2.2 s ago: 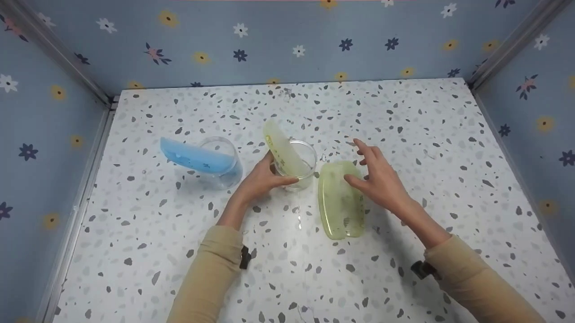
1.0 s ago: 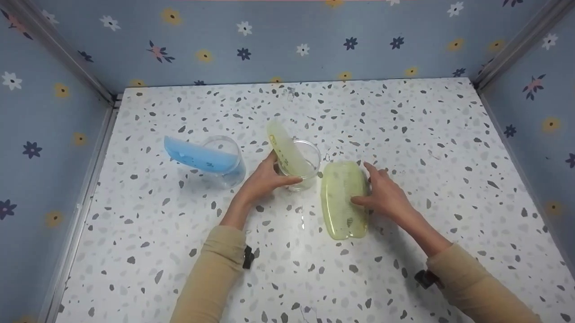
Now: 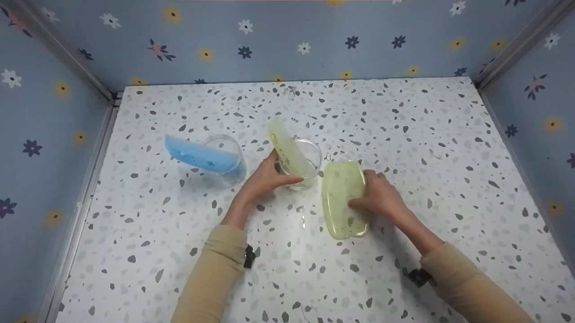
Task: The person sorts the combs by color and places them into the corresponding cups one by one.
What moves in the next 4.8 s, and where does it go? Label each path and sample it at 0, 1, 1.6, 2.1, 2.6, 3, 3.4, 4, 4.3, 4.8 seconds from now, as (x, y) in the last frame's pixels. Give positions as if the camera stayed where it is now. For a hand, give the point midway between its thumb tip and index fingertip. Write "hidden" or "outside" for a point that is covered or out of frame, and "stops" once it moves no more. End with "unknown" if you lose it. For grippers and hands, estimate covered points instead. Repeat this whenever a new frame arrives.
yellow-green comb: (358, 198) (358, 195) (361, 171) (355, 136) (344, 117) (323, 113) (312, 120) (307, 129) (305, 132) (287, 151)
right hand: (349, 184) (356, 173) (361, 149) (357, 117) (347, 105) (325, 105) (314, 113) (309, 124) (306, 126) (296, 139)

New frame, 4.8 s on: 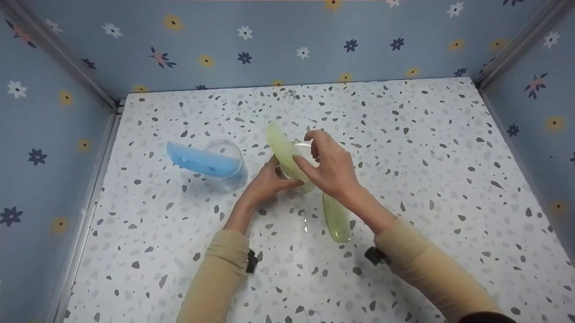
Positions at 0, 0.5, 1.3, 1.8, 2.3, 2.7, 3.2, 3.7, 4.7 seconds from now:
yellow-green comb: (336, 205) (336, 205) (336, 205) (336, 205) (336, 205) (337, 203) (336, 203) (337, 201) (342, 173)
right hand: (296, 143) (311, 137) (325, 146) (326, 157) (326, 176) (325, 188) (325, 190) (327, 187) (338, 162)

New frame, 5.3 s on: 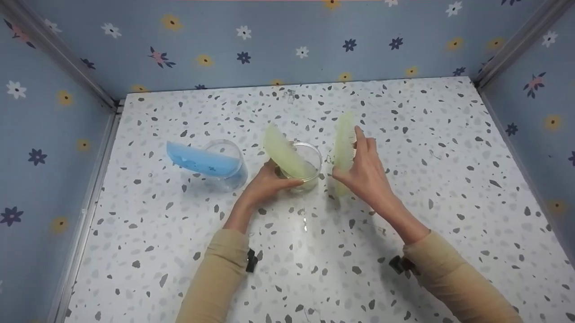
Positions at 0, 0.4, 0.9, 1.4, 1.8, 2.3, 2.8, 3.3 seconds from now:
yellow-green comb: (342, 154) (345, 142) (344, 124) (331, 115) (319, 120) (310, 128) (287, 154) (287, 154)
right hand: (341, 145) (344, 134) (339, 120) (326, 113) (315, 115) (304, 122) (303, 128) unknown

